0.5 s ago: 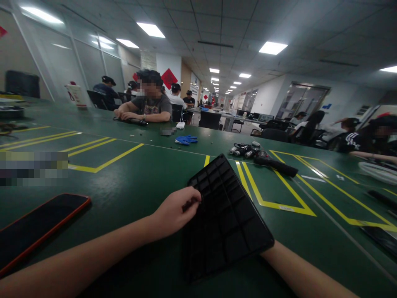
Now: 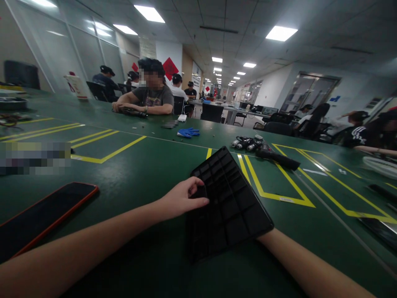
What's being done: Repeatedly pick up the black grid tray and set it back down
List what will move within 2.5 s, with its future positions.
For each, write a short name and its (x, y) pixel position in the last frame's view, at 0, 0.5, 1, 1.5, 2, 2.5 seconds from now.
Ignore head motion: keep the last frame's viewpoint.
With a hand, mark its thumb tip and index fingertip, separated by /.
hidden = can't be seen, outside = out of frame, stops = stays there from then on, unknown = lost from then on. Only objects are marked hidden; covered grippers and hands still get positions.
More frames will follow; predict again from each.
black grid tray: (226, 205) (215, 187) (145, 159) (140, 160) stops
small black flashlight: hidden hidden (276, 181) (285, 187) (276, 183) (274, 183)
left hand: (208, 201)/(204, 188) (201, 187)/(194, 179) (152, 154)/(138, 162) (194, 185)/(204, 181) (215, 221)/(217, 217) (187, 174)/(187, 177)

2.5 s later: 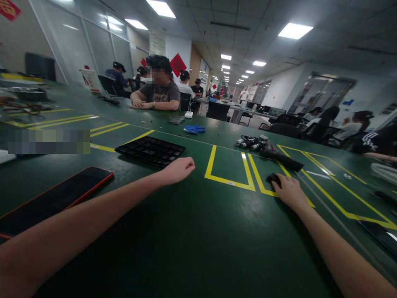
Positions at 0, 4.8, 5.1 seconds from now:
black grid tray: (151, 151) (169, 150) (160, 155)
small black flashlight: (275, 180) (262, 180) (262, 179)
left hand: (193, 166)/(193, 169) (169, 153)/(158, 155) (162, 147)/(155, 152)
right hand: (273, 181)/(276, 176) (259, 181)/(260, 174) (258, 178)/(262, 168)

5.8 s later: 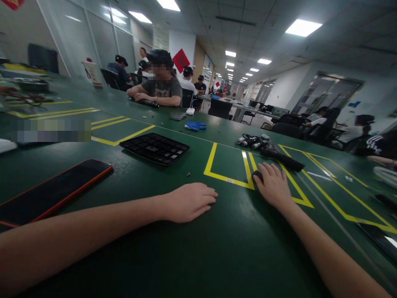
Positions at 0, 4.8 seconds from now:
black grid tray: (155, 148) (230, 199)
left hand: (208, 206)/(218, 202) (205, 188)/(200, 193)

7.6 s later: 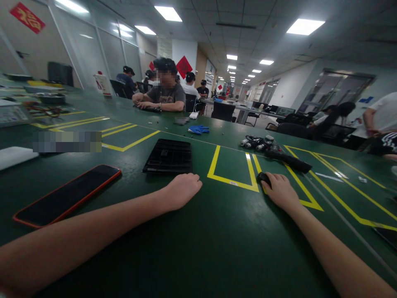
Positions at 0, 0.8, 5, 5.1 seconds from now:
black grid tray: (169, 156) (169, 156) (213, 168) (194, 157)
small black flashlight: (265, 179) (265, 179) hidden (254, 175)
left hand: (195, 189)/(201, 191) (166, 158)/(168, 153) (202, 172)/(195, 165) (190, 162)/(180, 158)
right hand: (263, 180)/(265, 174) (263, 181)/(265, 174) (238, 182)/(235, 173) (250, 178)/(250, 168)

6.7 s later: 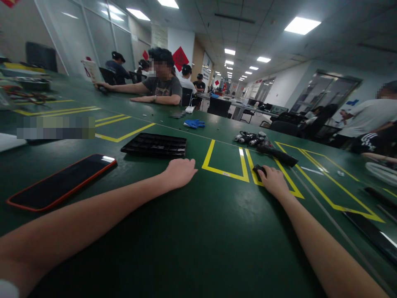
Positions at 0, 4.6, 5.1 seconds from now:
right hand: (259, 170)/(262, 168) (256, 171)/(261, 165) (212, 187)/(211, 175)

